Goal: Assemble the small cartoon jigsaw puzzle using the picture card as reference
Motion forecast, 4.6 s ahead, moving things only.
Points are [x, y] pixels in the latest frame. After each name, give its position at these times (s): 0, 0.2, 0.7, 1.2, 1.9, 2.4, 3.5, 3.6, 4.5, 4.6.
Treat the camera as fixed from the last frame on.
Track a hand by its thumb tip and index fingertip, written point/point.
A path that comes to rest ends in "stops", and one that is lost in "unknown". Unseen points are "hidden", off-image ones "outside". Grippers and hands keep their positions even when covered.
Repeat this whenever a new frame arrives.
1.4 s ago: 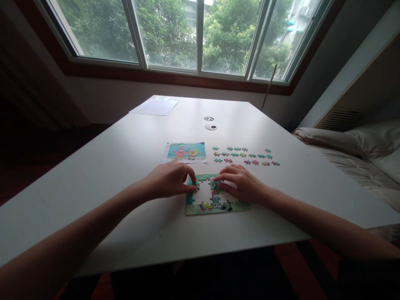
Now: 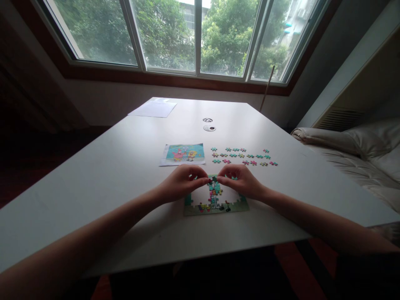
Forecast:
green and pink jigsaw piece: [212, 179] [211, 179] [209, 185] [206, 191] [209, 188] [209, 183] [211, 179] [211, 179] [207, 186] [207, 186]
left hand: [210, 181]/[208, 184] [208, 179]/[205, 183] [206, 184]/[203, 189] [195, 185]/[195, 187] [203, 191]/[207, 188] [206, 192]/[205, 186] [208, 185]/[208, 178] [207, 183]/[208, 177] [202, 188]/[202, 184] [202, 187]/[203, 184]
right hand: [217, 180]/[218, 183] [218, 180]/[217, 181] [216, 186]/[215, 188] [214, 192]/[215, 192] [216, 188]/[216, 189] [217, 181]/[215, 179] [215, 185]/[216, 179] [215, 185]/[215, 179] [214, 187]/[209, 184] [213, 188]/[208, 184]

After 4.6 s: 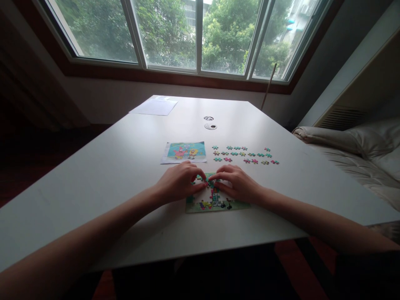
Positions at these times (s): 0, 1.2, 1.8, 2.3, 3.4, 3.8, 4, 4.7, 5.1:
pink multicolored jigsaw piece: [247, 161] [247, 161] [247, 161] [247, 161] [247, 161] [245, 162] [238, 162] [216, 174] [213, 170]
left hand: [204, 185]/[204, 181] [191, 173]/[192, 173] [188, 179]/[187, 181] [188, 179]/[192, 177] [187, 179]/[192, 177] [190, 175]/[192, 174] [197, 173]/[197, 176] [212, 177]/[211, 180] [211, 172]/[209, 175]
right hand: [215, 185]/[210, 182] [234, 173]/[229, 172] [239, 176]/[236, 174] [241, 171]/[237, 170] [256, 157]/[253, 155] [248, 165]/[247, 162] [240, 164]/[241, 163] [218, 177]/[222, 174] [221, 172]/[221, 171]

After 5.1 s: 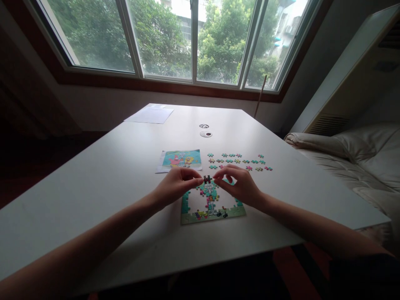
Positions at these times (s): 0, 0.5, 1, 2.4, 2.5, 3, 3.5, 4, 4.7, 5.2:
pink multicolored jigsaw piece: [208, 179] [209, 183] [204, 198] stops
pink and teal jigsaw piece: [269, 168] [269, 168] [269, 168] [269, 168] [269, 168] [269, 168] [269, 168] [269, 168] [253, 165] [237, 173]
left hand: [206, 181]/[204, 184] [206, 186]/[205, 189] [195, 188]/[193, 172] [201, 197]/[196, 181] [201, 196]/[196, 181] [189, 192]/[188, 185] [186, 193]/[186, 185] [186, 192]/[186, 184] [187, 188]/[185, 184] [187, 187]/[185, 184]
right hand: [215, 181]/[215, 180] [215, 184]/[214, 184] [210, 198]/[210, 197] [213, 204]/[207, 202] [215, 203]/[207, 199] [229, 194]/[222, 183] [258, 162]/[256, 161] [268, 167]/[267, 166] [257, 167]/[257, 166] [240, 173]/[239, 172]

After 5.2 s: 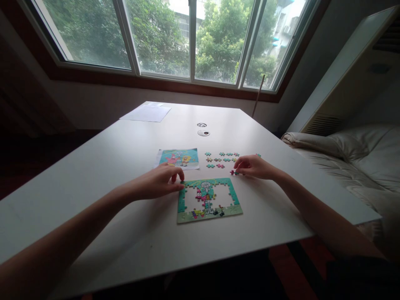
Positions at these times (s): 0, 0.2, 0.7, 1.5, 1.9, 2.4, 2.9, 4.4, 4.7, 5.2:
pink and teal jigsaw piece: [234, 172] [233, 172] [225, 174] [209, 195] [207, 177] [208, 177] [204, 182] [195, 190] [202, 189] [207, 185]
left hand: [183, 186]/[181, 183] [184, 186]/[181, 184] [186, 183]/[183, 183] [209, 195]/[205, 199] [207, 177]/[205, 184] [208, 179]/[206, 184] [205, 179]/[204, 183] [195, 195]/[194, 196] [200, 190]/[199, 191] [204, 187]/[204, 188]
right hand: [237, 172]/[236, 171] [237, 172]/[235, 170] [229, 173]/[224, 170] [210, 192]/[212, 187] [211, 183]/[212, 174] [213, 182]/[215, 177] [211, 187]/[214, 186] [210, 191]/[210, 190] [208, 191]/[209, 190] [215, 188]/[214, 188]

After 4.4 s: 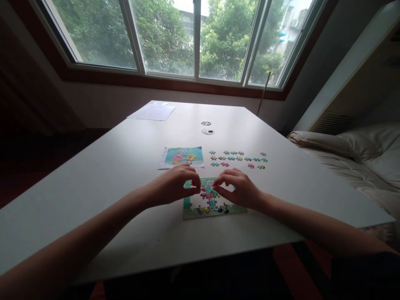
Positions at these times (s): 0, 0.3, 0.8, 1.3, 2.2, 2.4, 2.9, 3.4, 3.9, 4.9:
pink and teal jigsaw piece: [201, 187] [208, 185] [212, 181] [212, 180] [213, 181] [212, 181] [211, 181] [198, 187] [199, 194] [200, 195]
left hand: [200, 192]/[199, 193] [205, 187]/[204, 188] [209, 184]/[209, 186] [208, 184]/[208, 181] [211, 178]/[210, 182] [211, 177]/[209, 183] [210, 179]/[208, 182] [199, 182]/[194, 188] [199, 188]/[194, 193] [200, 197]/[199, 193]
right hand: [215, 188]/[215, 188] [213, 188]/[214, 187] [220, 185]/[219, 186] [218, 182]/[219, 181] [214, 189]/[219, 182] [213, 189]/[215, 178] [213, 191]/[214, 179] [217, 183]/[216, 181] [217, 184]/[216, 184] [219, 187]/[217, 187]

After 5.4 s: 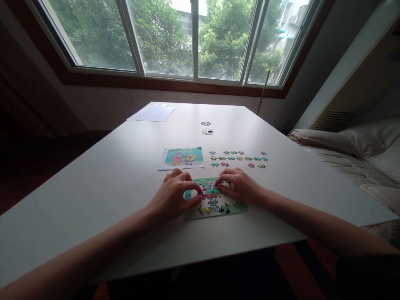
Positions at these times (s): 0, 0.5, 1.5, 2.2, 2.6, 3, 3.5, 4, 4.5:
pink jigsaw piece: [251, 165] [251, 165] [252, 166] [211, 185] [208, 186] [206, 181] [207, 183] [207, 196] [203, 203]
left hand: [201, 197]/[202, 195] [199, 192]/[199, 189] [185, 182]/[185, 183] [203, 190]/[204, 188] [204, 187]/[205, 188] [200, 183]/[201, 183] [200, 185]/[202, 185] [193, 192]/[198, 192] [187, 201]/[195, 209]
right hand: [219, 187]/[217, 187] [219, 188]/[217, 188] [253, 168]/[253, 166] [215, 186]/[215, 182] [212, 189]/[213, 184] [215, 183]/[214, 181] [214, 185]/[213, 186] [215, 195]/[214, 196] [209, 202]/[210, 203]

